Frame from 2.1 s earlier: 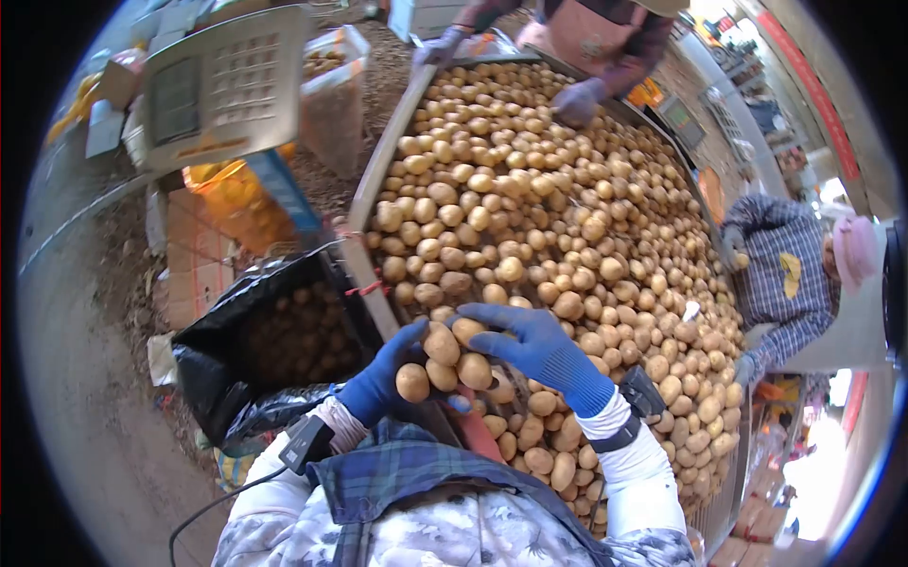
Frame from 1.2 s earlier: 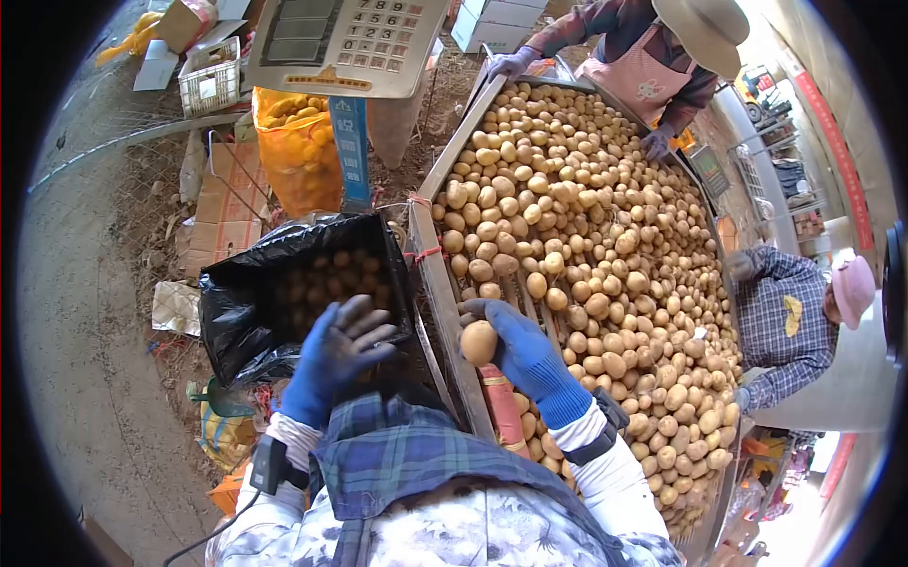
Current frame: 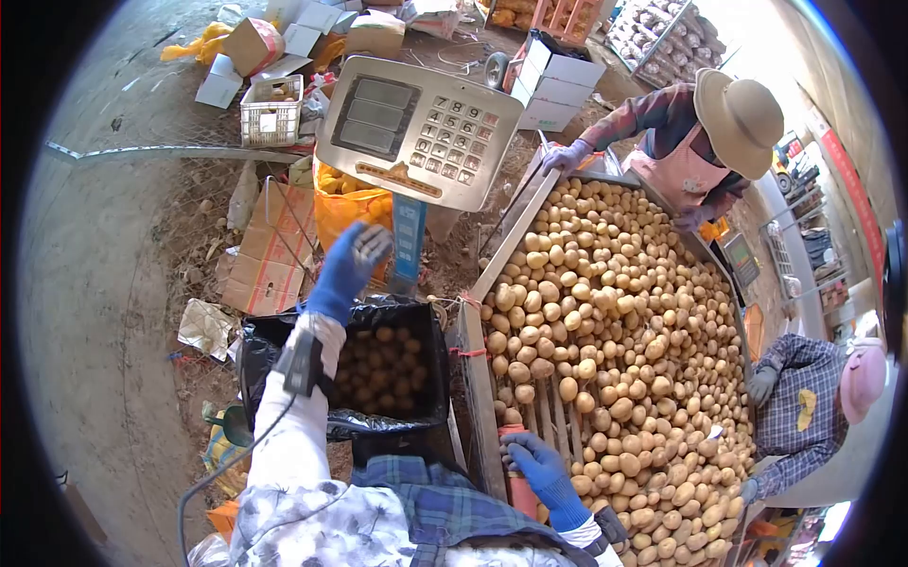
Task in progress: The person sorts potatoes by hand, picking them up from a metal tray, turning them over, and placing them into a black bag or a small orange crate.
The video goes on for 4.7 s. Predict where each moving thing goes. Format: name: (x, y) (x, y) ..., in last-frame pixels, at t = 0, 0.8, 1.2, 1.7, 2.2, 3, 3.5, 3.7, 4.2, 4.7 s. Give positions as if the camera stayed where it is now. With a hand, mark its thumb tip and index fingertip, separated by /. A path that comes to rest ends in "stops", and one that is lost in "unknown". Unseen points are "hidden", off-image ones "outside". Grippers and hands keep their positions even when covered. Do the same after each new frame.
handful of potatoes: hidden hidden hidden hidden hidden (647, 447) (560, 422) (550, 429) (567, 420) (557, 430)
left hand: (355, 223)/(372, 224) (548, 357)/(569, 372) (576, 368)/(595, 387) (579, 367)/(598, 385) (577, 365)/(592, 382) (543, 426)/(565, 410) (562, 414)/(577, 409) (568, 405)/(580, 407) (563, 384)/(585, 405) (566, 397)/(583, 410)
right hand: (512, 448)/(503, 441) (561, 450)/(554, 440) (677, 433)/(676, 429) (634, 443)/(654, 420) (596, 446)/(611, 421) (658, 435)/(647, 432) (608, 450)/(611, 435) (621, 437)/(629, 419) (594, 424)/(606, 420) (598, 422)/(608, 411)

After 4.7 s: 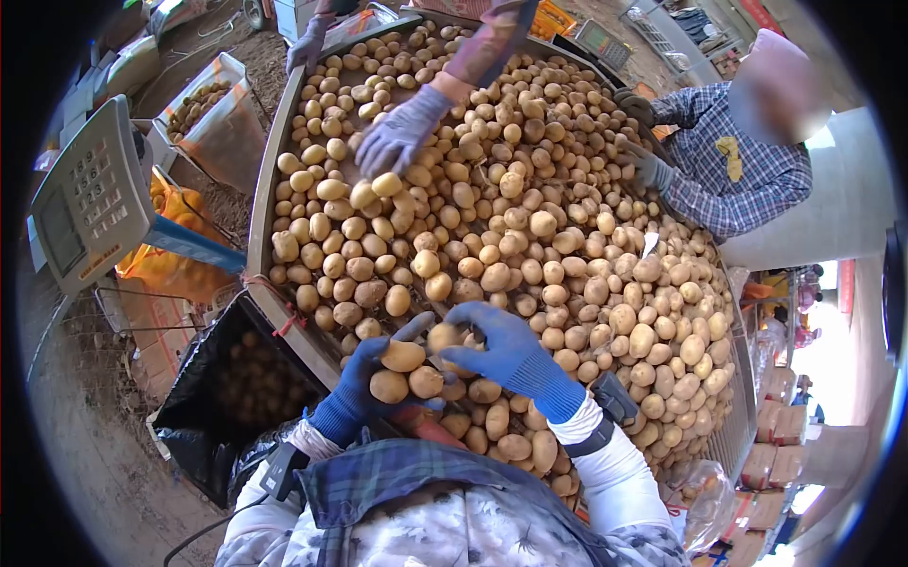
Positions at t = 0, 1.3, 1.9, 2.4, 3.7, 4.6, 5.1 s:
handful of potatoes: (404, 374) (267, 396) hidden hidden hidden hidden hidden
handful of potatoes: hidden hidden (511, 296) (420, 343) (410, 330) (418, 324) (414, 334)
left hand: (381, 337)/(433, 324) (215, 392)/(258, 357) (207, 390)/(232, 373) (384, 330)/(422, 322) (398, 287)/(436, 312) (383, 279)/(438, 285) (397, 289)/(447, 292)
right hand: (451, 337)/(465, 311) (499, 308)/(499, 287) (497, 300)/(505, 284) (446, 334)/(447, 309) (543, 279)/(558, 259) (490, 309)/(503, 270) (542, 279)/(554, 257)

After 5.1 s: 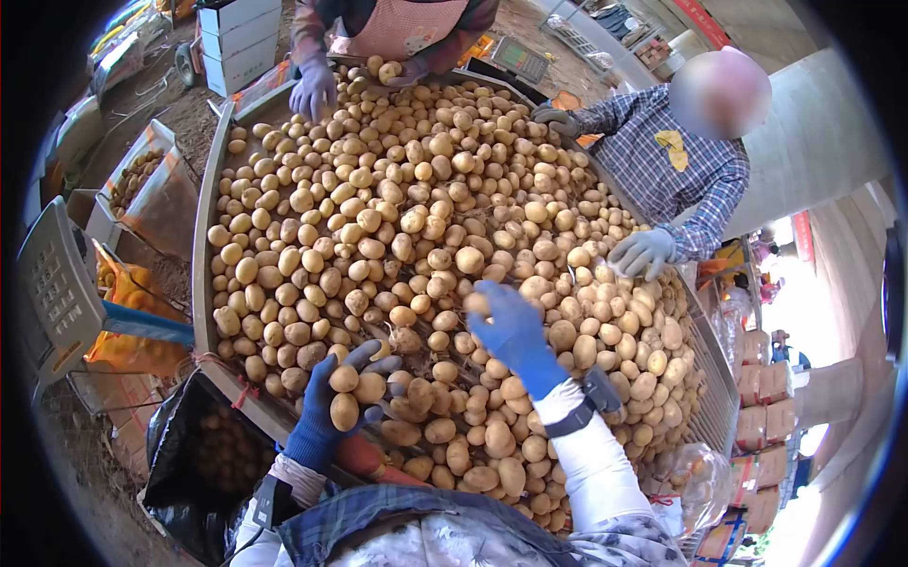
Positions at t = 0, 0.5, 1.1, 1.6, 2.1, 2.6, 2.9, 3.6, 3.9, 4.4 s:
handful of potatoes: (353, 391) (346, 380) (343, 369) (347, 373) (348, 376) (352, 376) (351, 372) (289, 435) (241, 486) hidden
oblong potato: hidden hidden hidden (423, 240) (410, 312) hidden hidden hidden hidden hidden
oval potato: hidden hidden hidden hidden hidden hidden (477, 240) (408, 329) (373, 375) (327, 418)
left hand: (329, 351)/(377, 346) (343, 372)/(365, 343) (345, 373)/(359, 335) (304, 348)/(356, 329) (295, 349)/(356, 329) (303, 364)/(356, 333) (311, 354)/(362, 329) (231, 416)/(284, 386) (199, 484)/(227, 450) (187, 489)/(206, 471)
right hand: (470, 315)/(480, 291) (465, 274)/(463, 245) (413, 283)/(422, 262) (427, 242)/(430, 235) (409, 317)/(409, 301) (473, 263)/(481, 242) (466, 245)/(477, 229) (411, 286)/(387, 308) (348, 340)/(338, 362) (315, 411)/(306, 383)

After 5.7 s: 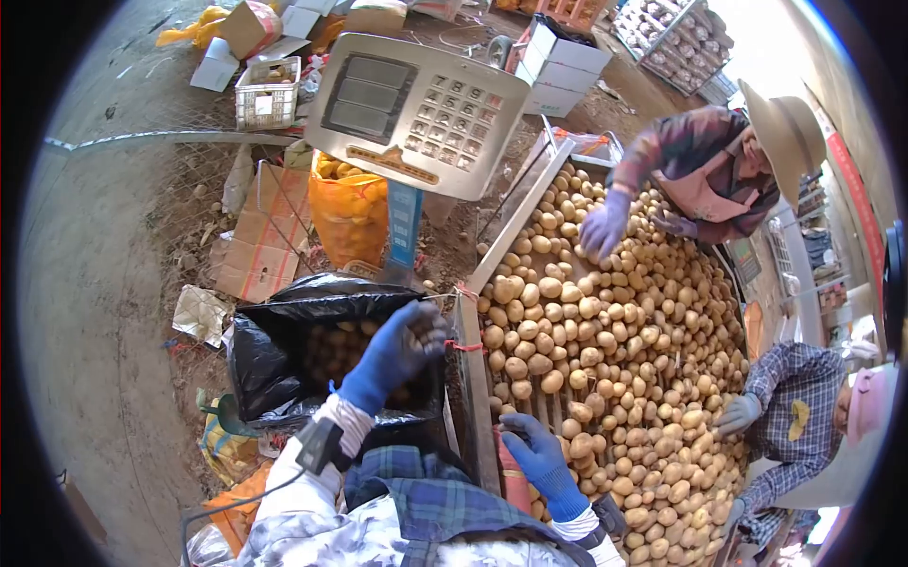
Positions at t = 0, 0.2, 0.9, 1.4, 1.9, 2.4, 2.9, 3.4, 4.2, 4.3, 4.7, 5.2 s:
handful of potatoes: hidden hidden (641, 412) (561, 419) (581, 401) (599, 340) (580, 394) (589, 388) (604, 389) (597, 389) (592, 381) (601, 393)
left hand: (411, 308)/(428, 307) (460, 352)/(480, 364) (558, 385)/(576, 405) (570, 400)/(579, 406) (587, 409)/(593, 390) (606, 353)/(609, 337) (591, 371)/(601, 371) (604, 371)/(608, 370) (617, 371)/(623, 376) (606, 361)/(615, 378) (595, 351)/(610, 372) (602, 365)/(610, 382)
right hand: (504, 436)/(503, 418) (526, 440)/(524, 433) (635, 418)/(644, 410) (612, 413)/(639, 384) (617, 356)/(648, 334) (623, 324)/(640, 300) (674, 369)/(676, 363) (662, 374)/(666, 368) (634, 383)/(638, 370) (655, 383)/(658, 373) (663, 369)/(671, 360) (637, 385)/(639, 366)

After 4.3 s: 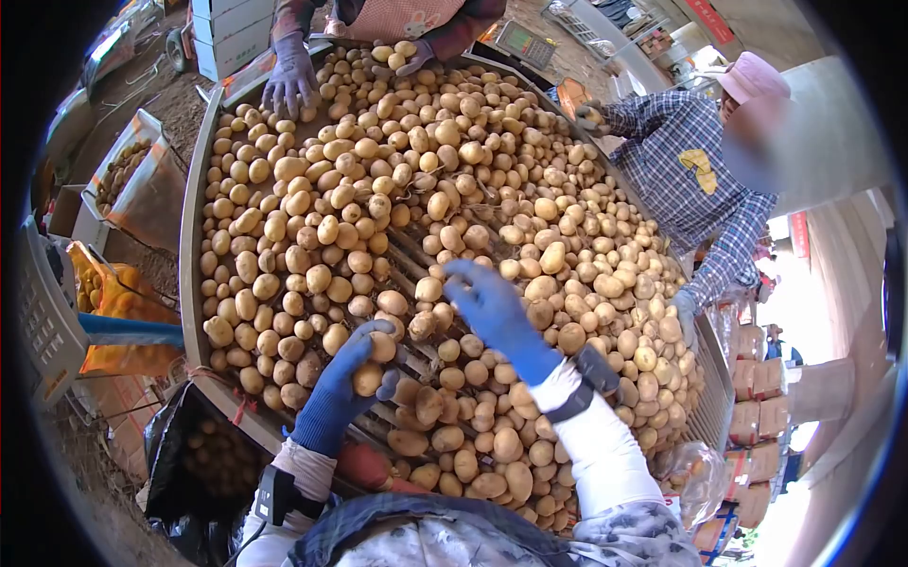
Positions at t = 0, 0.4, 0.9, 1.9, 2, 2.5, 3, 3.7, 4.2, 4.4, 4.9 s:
handful of potatoes: (372, 364) (361, 356) (385, 359) (367, 367) (364, 367) (381, 383) (383, 396) (382, 376) (379, 402) (387, 417) (347, 459)
small yellow potato: hidden hidden hidden (489, 241) (470, 256) (428, 288) (391, 302) hidden hidden hidden hidden
small potato: hidden hidden hidden hidden hidden hidden hidden (402, 296) (378, 305) (389, 312) hidden
left hand: (353, 327)/(390, 327) (338, 319)/(377, 326) (352, 337)/(393, 328) (335, 319)/(383, 327) (332, 319)/(381, 328) (364, 336)/(405, 364) (375, 351)/(415, 386) (372, 342)/(408, 338) (372, 369)/(421, 376) (387, 388)/(432, 394) (297, 420)/(365, 411)
right hand: (450, 287)/(449, 267) (470, 238)/(477, 217) (412, 327)/(404, 293) (488, 257)/(478, 227) (477, 261)/(463, 236) (427, 298)/(425, 263) (402, 313)/(392, 288) (415, 326)/(398, 288) (382, 314)/(369, 291) (393, 298)/(376, 291) (335, 353)/(319, 342)

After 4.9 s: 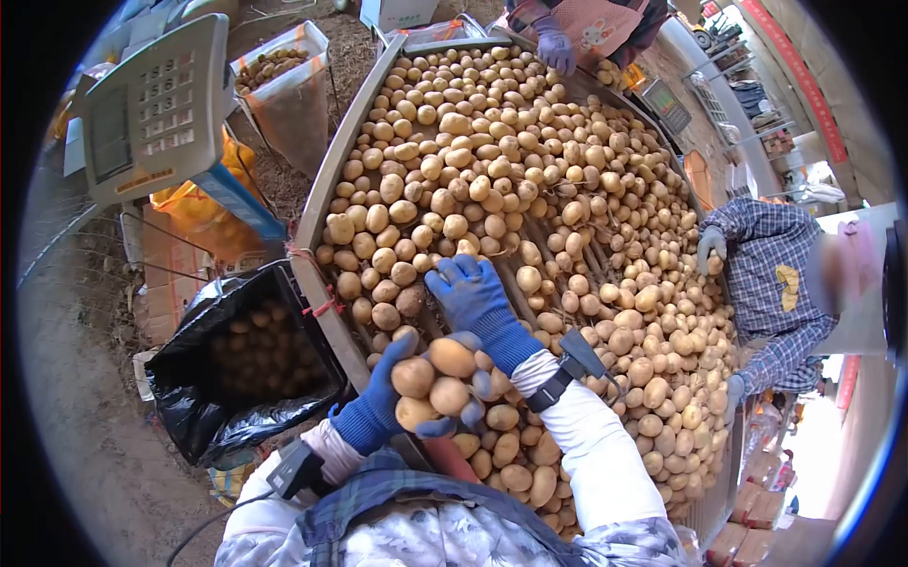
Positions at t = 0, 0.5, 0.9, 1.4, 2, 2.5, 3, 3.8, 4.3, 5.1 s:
handful of potatoes: (433, 381) (323, 384) (286, 385) (173, 246) (177, 328) hidden hidden hidden hidden hidden
handful of rough potatoes: hidden hidden hidden hidden hidden hidden hidden (388, 358) (424, 353) (433, 369)
left hand: (405, 326)/(473, 344) (277, 345)/(341, 325) (234, 357)/(277, 331) (140, 248)/(164, 218) (147, 314)/(174, 286) (219, 363)/(224, 361) (286, 333)/(306, 349) (387, 347)/(402, 344) (408, 323)/(435, 326) (425, 335)/(452, 347)
right hand: (444, 295)/(434, 279) (397, 360)/(398, 332) (378, 400)/(377, 391) (348, 414)/(347, 403) (348, 405)/(346, 395) (351, 407)/(350, 398) (416, 326)/(417, 313) (433, 304)/(444, 273) (450, 343)/(466, 317) (503, 379)/(510, 345)

